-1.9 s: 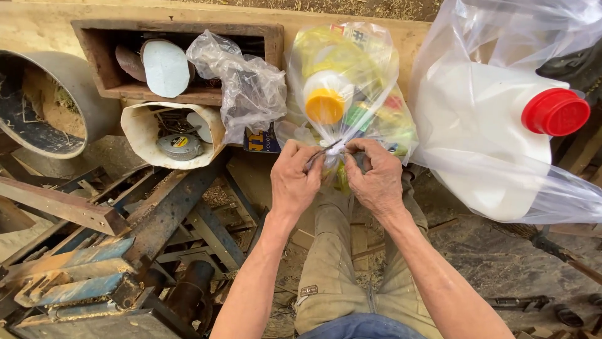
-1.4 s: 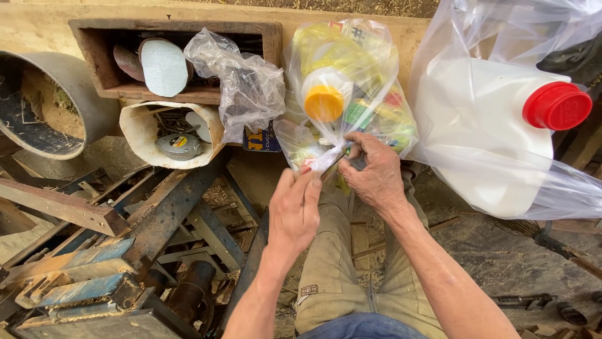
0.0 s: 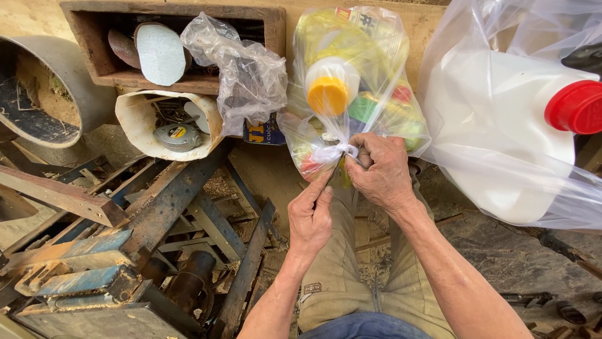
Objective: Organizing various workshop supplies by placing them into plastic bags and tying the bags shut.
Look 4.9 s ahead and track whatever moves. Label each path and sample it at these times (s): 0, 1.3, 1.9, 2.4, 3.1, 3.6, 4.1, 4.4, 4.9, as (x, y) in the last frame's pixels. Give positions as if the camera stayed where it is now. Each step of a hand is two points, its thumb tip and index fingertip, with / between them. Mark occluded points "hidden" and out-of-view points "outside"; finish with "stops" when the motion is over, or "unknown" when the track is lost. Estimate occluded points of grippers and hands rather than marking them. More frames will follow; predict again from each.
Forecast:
left hand: (329, 187)/(332, 171) (324, 187)/(330, 173) (332, 186)/(342, 179) (327, 184)/(338, 170) (329, 174)/(337, 167) (323, 175)/(329, 169) (332, 184)/(341, 164) (330, 181)/(334, 160) (325, 184)/(332, 166)
right hand: (346, 156)/(352, 152) (356, 141)/(352, 143) (359, 139)/(351, 139) (357, 142)/(352, 141) (360, 135)/(361, 126) (349, 152)/(357, 144) (353, 149)/(355, 131) (349, 151)/(351, 132) (347, 153)/(348, 144)

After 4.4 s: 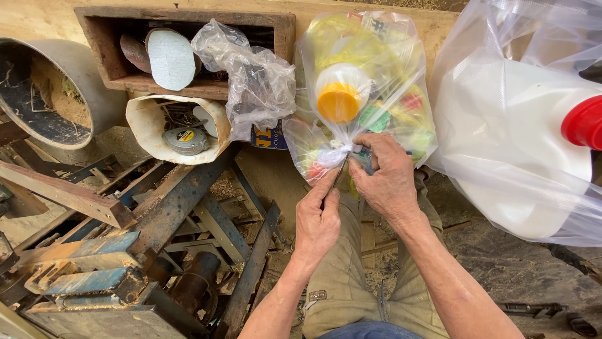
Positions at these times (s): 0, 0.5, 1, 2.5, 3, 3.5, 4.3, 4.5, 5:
thin metal nail: (342, 169) (342, 169) (343, 167) (346, 160) (336, 175) (172, 142) hidden hidden hidden
clear plastic bag with yellow lining: (360, 100) (358, 99) (356, 100) (357, 98) (360, 100) (352, 104) (348, 105) stops
left hand: (334, 190)/(339, 169) (330, 193)/(336, 175) (333, 185)/(340, 167) (339, 167)/(344, 166) (324, 195)/(328, 193) (171, 159)/(172, 152) (341, 155)/(344, 157) stops
right hand: (354, 160)/(356, 141) (353, 162)/(354, 153) (354, 159)/(359, 156) (358, 156)/(364, 152) (358, 160)/(377, 148) (358, 153)/(353, 146) (371, 158)/(365, 158) (367, 159)/(362, 158) (361, 155)/(360, 150)

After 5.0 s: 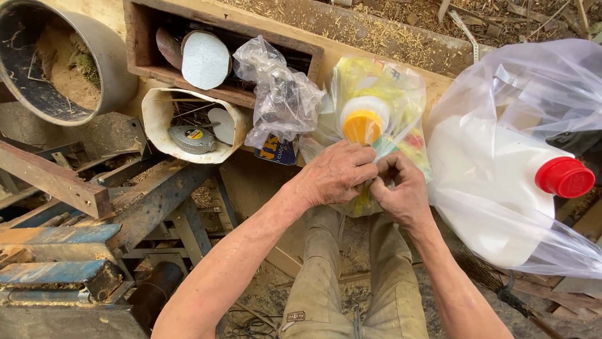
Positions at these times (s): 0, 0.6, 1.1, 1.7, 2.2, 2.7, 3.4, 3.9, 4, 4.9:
left hand: (362, 174)/(365, 175) (361, 173)/(366, 175) (357, 174)/(363, 175) (360, 176)/(365, 176) (355, 174)/(361, 176) (351, 180)/(362, 182) (372, 172)/(375, 174) (371, 174)/(371, 179) (362, 176)/(361, 180) (352, 183)/(365, 170)
right hand: (376, 179)/(376, 174) (374, 179)/(376, 171) (376, 177)/(377, 164) (381, 174)/(395, 164) (369, 179)/(376, 165) (379, 180)/(402, 171) (380, 174)/(399, 166) (374, 172)/(394, 170) (379, 174)/(395, 169) (369, 185)/(380, 165)

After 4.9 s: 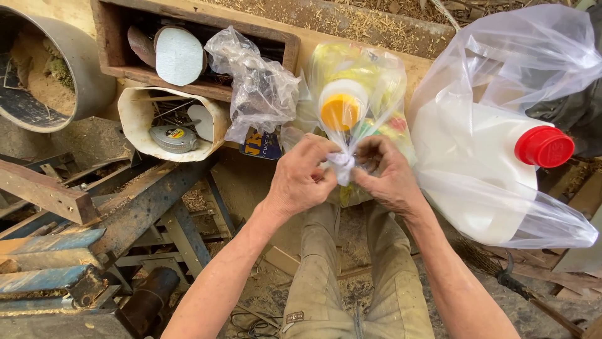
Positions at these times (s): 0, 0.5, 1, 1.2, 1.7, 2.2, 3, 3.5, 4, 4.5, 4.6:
clear plastic bag with yellow lining: (353, 117) (355, 136) (357, 138) (360, 142) (356, 141) (353, 140) (339, 134) (334, 130) (338, 129) (340, 128) (344, 129)
white bottle with yellow cap: (343, 99) (343, 99) (343, 99) (343, 99) (343, 99) (343, 99) (343, 99) (343, 99) (343, 99) (354, 73) (361, 64)
left hand: (329, 167)/(340, 153) (375, 227)/(374, 233) (343, 192)/(345, 177) (353, 207)/(347, 209) (337, 232)/(342, 229) (361, 243)/(346, 212) (276, 136)/(268, 101) (312, 198)/(315, 164) (307, 139)/(294, 113) (309, 138)/(295, 115) (315, 128)/(304, 105)
right hand: (349, 170)/(358, 148) (391, 264)/(389, 223) (361, 219)/(350, 199) (405, 181)/(419, 132) (370, 181)/(371, 162) (372, 172)/(383, 179) (383, 151)/(378, 90) (357, 194)/(351, 166) (347, 184)/(333, 150) (357, 100)/(345, 67) (367, 91)/(363, 59)

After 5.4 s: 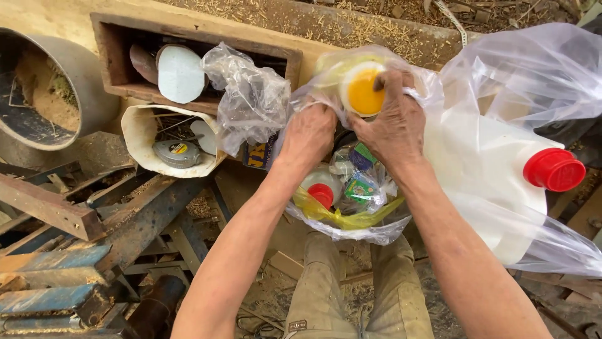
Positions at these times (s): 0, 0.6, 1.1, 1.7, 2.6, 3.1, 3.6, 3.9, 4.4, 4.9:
clear plastic bag with yellow lining: (359, 147) (353, 149) (351, 147) (351, 147) (360, 140) (367, 143) (358, 146) (364, 141) (372, 148) (366, 148)
white bottle with yellow cap: (361, 88) (389, 95) (413, 76) (427, 72) (451, 74) (474, 83) (405, 115) (371, 90) (360, 94) (360, 94)
amber bottle with white cap: hidden hidden hidden hidden (384, 112) (403, 125) (409, 121) (413, 118) (418, 114) (418, 114)
clear packets with green labels: (362, 179) (362, 179) (362, 179) (362, 179) (362, 179) (362, 179) (362, 179) (362, 179) (362, 179) (386, 167)
left hand: (325, 120)/(327, 121) (324, 89)/(323, 95) (329, 82)/(327, 86) (351, 102)/(368, 79) (378, 121)/(393, 102) (396, 131)/(409, 108) (366, 83)/(363, 63) (351, 84)/(360, 68) (350, 238)/(346, 242) (377, 203)/(395, 172)
right hand: (348, 114)/(376, 88) (373, 120)/(421, 67) (392, 92)/(454, 54) (404, 88)/(466, 56) (426, 85)/(488, 64) (472, 87)/(525, 91) (388, 127)/(449, 91) (360, 120)/(381, 91) (380, 256)/(381, 233) (378, 257)/(378, 253)

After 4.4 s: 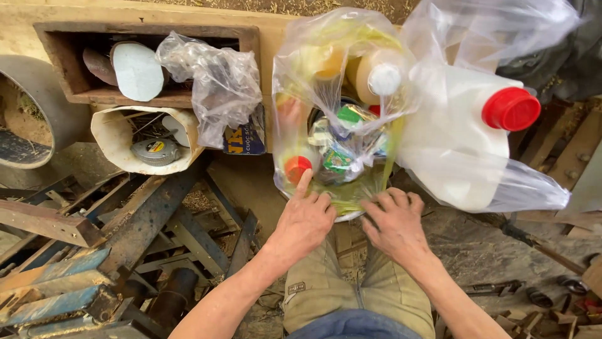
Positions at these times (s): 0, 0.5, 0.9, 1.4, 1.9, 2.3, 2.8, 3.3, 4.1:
clear plastic bag with yellow lining: (340, 117) (336, 118) (339, 110) (334, 115) (341, 114) (355, 114) (349, 128) (351, 130) (359, 127)
clear packets with green labels: (346, 141) (361, 135) (375, 139) (371, 132) (376, 127) (377, 125) (370, 130) (374, 137) (379, 146)
roll of reddish sandpaper: hidden hidden hidden hidden (355, 168) (352, 165) (358, 190) (374, 191) (455, 296)
left hand: (330, 208)/(326, 213) (353, 170)/(363, 138) (361, 134)/(359, 138) (359, 154)/(395, 146) (360, 134)/(384, 116) (357, 132)/(377, 113) (342, 143)/(371, 112) (344, 144)/(361, 121) (344, 154)/(351, 157)
right hand: (364, 221)/(362, 199) (365, 222)/(365, 219) (362, 200)/(361, 189) (339, 234)/(338, 215) (351, 175)/(357, 180) (353, 163)/(363, 166) (374, 217)/(388, 228) (396, 218)/(404, 234) (501, 261)/(497, 273)

